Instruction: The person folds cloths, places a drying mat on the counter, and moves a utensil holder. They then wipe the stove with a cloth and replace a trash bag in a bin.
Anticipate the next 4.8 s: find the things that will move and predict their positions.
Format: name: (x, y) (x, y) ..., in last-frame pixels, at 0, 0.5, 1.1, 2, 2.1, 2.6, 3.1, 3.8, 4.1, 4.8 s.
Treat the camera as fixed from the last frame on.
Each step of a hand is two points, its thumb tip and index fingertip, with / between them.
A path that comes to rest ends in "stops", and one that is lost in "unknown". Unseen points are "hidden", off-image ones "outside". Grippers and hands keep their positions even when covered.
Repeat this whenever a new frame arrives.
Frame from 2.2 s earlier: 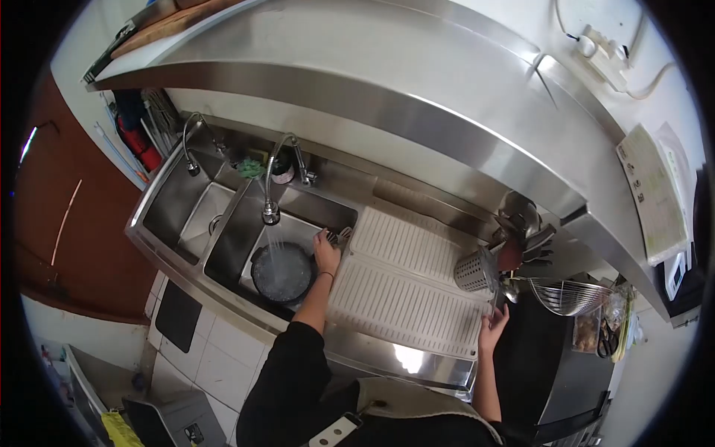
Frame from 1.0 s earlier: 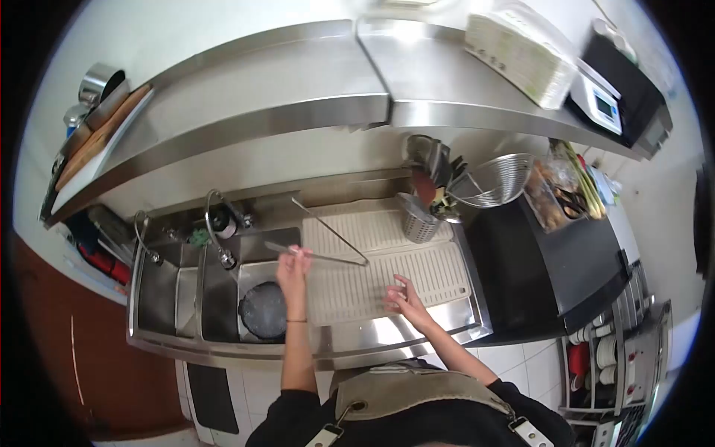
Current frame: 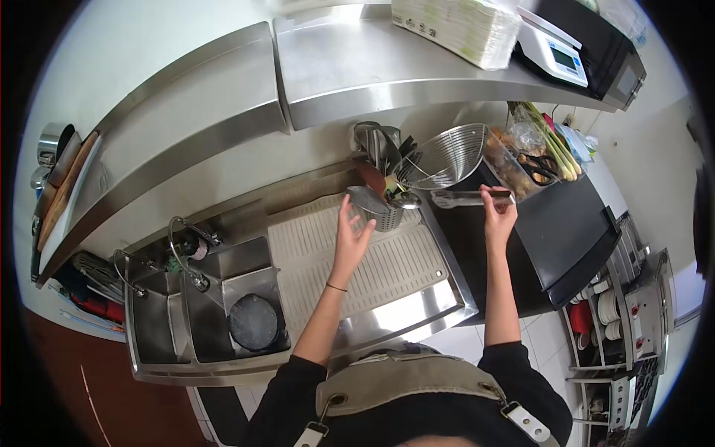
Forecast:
metal tongs: (471, 199) (464, 168) hidden hidden hidden hidden hidden hidden hidden hidden
left hand: (371, 222)/(346, 198) (368, 234)/(346, 209) (331, 281)/(310, 267) (330, 385)/(304, 387) (331, 405)/(308, 412) (303, 408)/(283, 403) (322, 413)/(300, 411) outside outside outside
right hand: (486, 192)/(493, 188) (471, 148)/(479, 155) (439, 140)/(448, 134) (386, 272)/(384, 261) (372, 281)/(368, 270) (435, 257)/(434, 252) (377, 300)/(370, 289) outside outside outside

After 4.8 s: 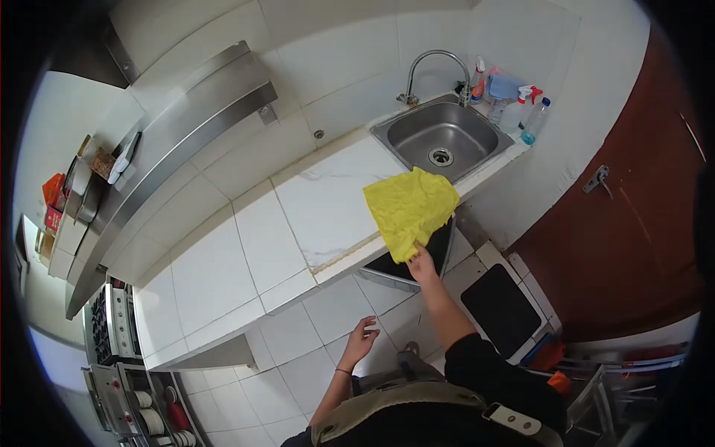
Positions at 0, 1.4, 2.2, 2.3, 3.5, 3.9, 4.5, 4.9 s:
yellow cloth: (410, 208) outside hidden outside (93, 376) (84, 331) (77, 287) (76, 276)
left hand: (377, 332)/(373, 317) (476, 380)/(480, 374) outside outside (108, 381)/(108, 379) (94, 336)/(95, 334) (90, 295)/(90, 292) (96, 295)/(97, 296)
right hand: (416, 241)/(413, 238) outside outside outside (106, 372)/(105, 369) (97, 328)/(99, 327) (87, 281)/(87, 279) (89, 277)/(86, 276)

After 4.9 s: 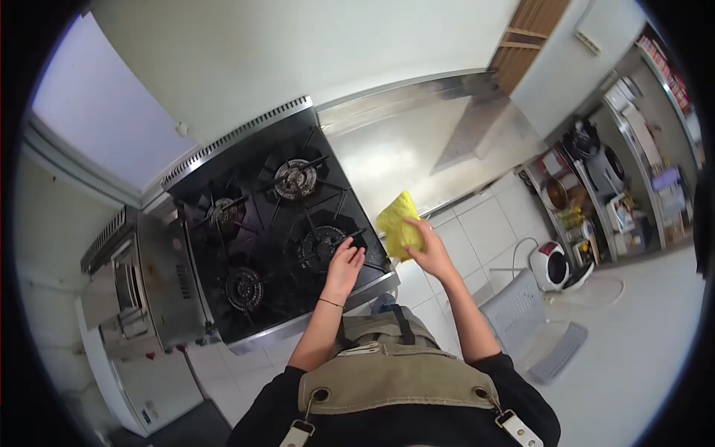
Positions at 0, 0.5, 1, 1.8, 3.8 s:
yellow cloth: (399, 225) (387, 198) (377, 211) (362, 253) hidden
left hand: (352, 251)/(352, 240) (300, 263)/(296, 255) (257, 338)/(251, 332) outside outside
right hand: (410, 247)/(408, 220) (409, 214)/(405, 194) (376, 209)/(372, 194) (289, 348)/(293, 343) outside

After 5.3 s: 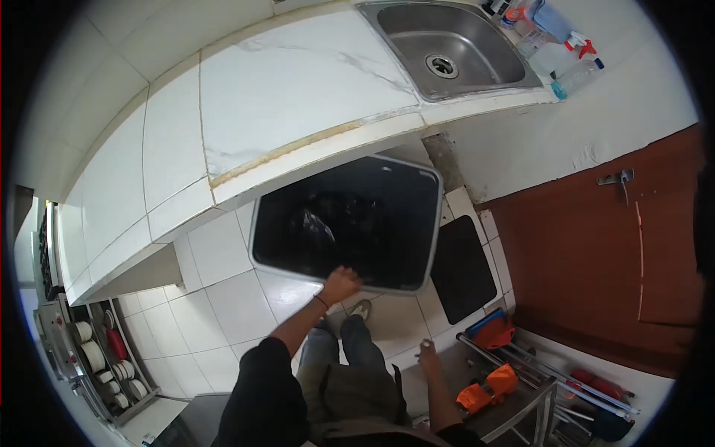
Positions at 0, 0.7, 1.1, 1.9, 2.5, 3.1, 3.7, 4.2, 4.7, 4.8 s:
gray plastic trash bin: (346, 223) (345, 309) (344, 308) (359, 316) stops
black trash bag: (335, 227) (335, 227) (332, 290) (381, 428) (410, 408) (431, 431) (382, 422) (379, 435) (403, 428) (417, 436)
left hand: (356, 288)/(359, 283) (378, 368)/(382, 361) (374, 370)/(376, 366) (343, 373)/(339, 354) (286, 365)/(260, 345) (346, 347)/(336, 324) (257, 412)/(254, 407) (266, 425)/(249, 403) (183, 360)/(182, 354) (197, 357)/(191, 351)
right hand: (421, 344)/(424, 340) (371, 291)/(372, 286) (363, 292)/(368, 287) (382, 404)/(384, 386) (533, 402)/(542, 375) (531, 442)/(537, 421) (494, 385)/(515, 365) (541, 352)/(540, 336) (531, 396)/(530, 388) (531, 405)/(528, 392)

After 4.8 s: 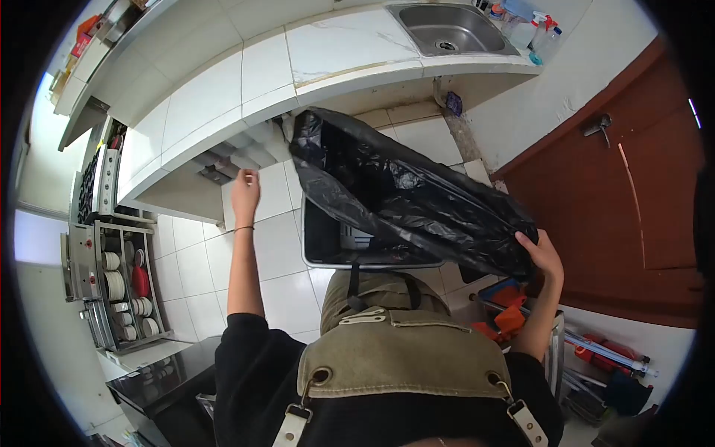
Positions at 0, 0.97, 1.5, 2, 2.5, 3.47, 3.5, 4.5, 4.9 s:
gray plastic trash bin: (360, 238) (360, 238) (360, 238) (360, 238) (360, 238) (360, 238) (360, 238) (360, 238) (366, 173)
black trash bag: (408, 199) (370, 218) (369, 235) (350, 244) (341, 239) (375, 185) (376, 188) (373, 202) (368, 211)
left hand: (257, 172)/(252, 174) (306, 245)/(300, 238) (286, 214)/(282, 213) (265, 241)/(258, 234) (252, 250)/(254, 250) (310, 157)/(305, 161) (310, 158)/(305, 166) (305, 243)/(300, 226) (298, 268)/(298, 267)
right hand: (517, 235)/(514, 236) (477, 263)/(475, 261) (466, 301)/(475, 287) (424, 224)/(426, 220) (399, 248)/(409, 231) (447, 159)/(451, 157) (445, 159)/(450, 157) (446, 227)/(449, 220) (427, 214)/(425, 217)

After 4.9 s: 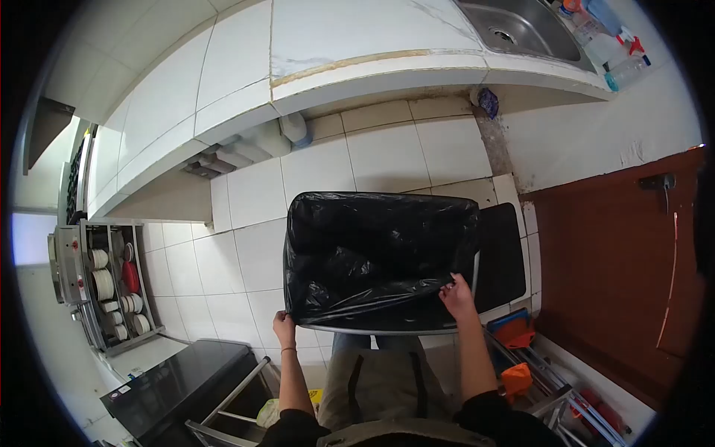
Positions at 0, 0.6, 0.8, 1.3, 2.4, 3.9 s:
gray plastic trash bin: (382, 265) (373, 283) (372, 289) (372, 288) (381, 260) (417, 266)
black trash bag: (378, 257) (371, 279) (373, 285) (374, 285) (386, 257) (416, 263)
left hand: (287, 315)/(287, 312) (290, 327)/(294, 339) (288, 332)/(295, 340) (294, 335)/(302, 326) (320, 327)/(338, 307) (330, 294)/(345, 286)
right hand: (454, 274)/(450, 277) (432, 290)/(422, 287) (435, 298)/(425, 293) (438, 305)/(431, 301) (425, 316)/(417, 311) (412, 337)/(408, 340)

